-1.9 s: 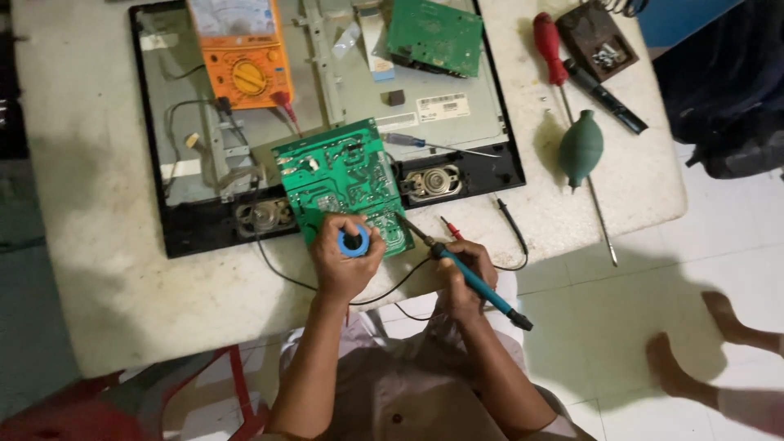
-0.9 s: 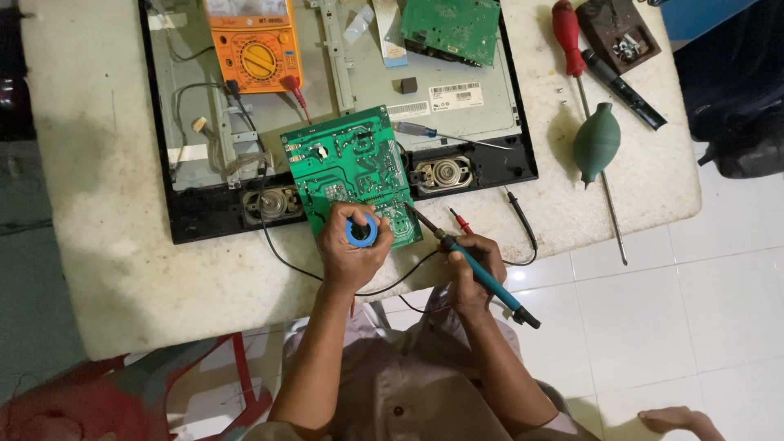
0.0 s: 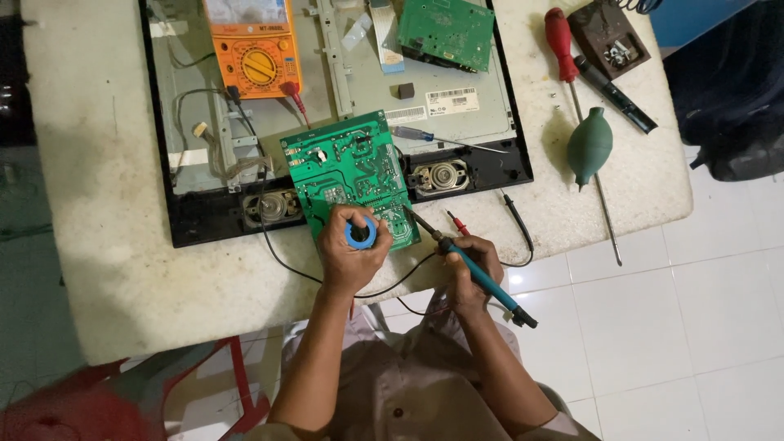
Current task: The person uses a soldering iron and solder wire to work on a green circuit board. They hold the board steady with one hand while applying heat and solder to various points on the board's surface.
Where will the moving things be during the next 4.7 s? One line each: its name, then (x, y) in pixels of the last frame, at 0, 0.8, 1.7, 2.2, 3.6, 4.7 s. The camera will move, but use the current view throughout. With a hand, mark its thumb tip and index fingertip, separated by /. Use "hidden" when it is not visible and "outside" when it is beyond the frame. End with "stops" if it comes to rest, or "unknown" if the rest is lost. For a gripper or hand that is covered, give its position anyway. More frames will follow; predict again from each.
teal soldering iron: (470, 266) (470, 266) (470, 266) (470, 266) (432, 226) (445, 240)
blue solder wire spool: (359, 233) (360, 232) (362, 232) (361, 233) (290, 231) (288, 247)
large green circuit board: (350, 185) (350, 185) (350, 185) (350, 185) (349, 190) (355, 202)
left hand: (379, 221)/(361, 231) (379, 221)/(361, 232) (381, 220)/(361, 231) (381, 220)/(362, 231) (309, 209)/(296, 229) (308, 225)/(295, 254)
right hand: (451, 249)/(457, 242) (451, 250)/(458, 243) (451, 249)/(459, 242) (451, 249)/(457, 242) (410, 219)/(412, 204) (405, 231)/(420, 217)

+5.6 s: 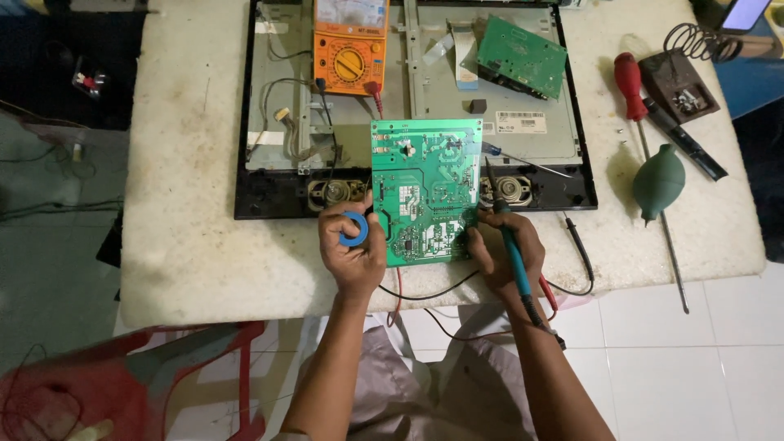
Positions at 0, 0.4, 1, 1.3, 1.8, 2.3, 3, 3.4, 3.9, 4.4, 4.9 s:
teal soldering iron: (512, 249) (512, 248) (528, 245) (535, 248) (532, 265) (478, 272) stops
blue solder wire spool: (352, 229) (352, 228) (372, 219) (378, 219) (364, 222) (347, 232) (352, 229) stops
large green circuit board: (426, 192) (426, 192) (443, 195) (448, 196) stops
left hand: (373, 213)/(359, 234) (373, 213)/(359, 234) (391, 210)/(376, 229) (396, 211)/(381, 228) (385, 213)/(371, 213) (375, 217)/(347, 220) (381, 213)/(354, 222) stops
right hand: (471, 234)/(488, 220) (472, 234)/(489, 220) (489, 220)/(508, 219) (496, 218)/(514, 221) (522, 253)/(537, 230) (464, 261)/(469, 250) (451, 261)/(458, 253) stops

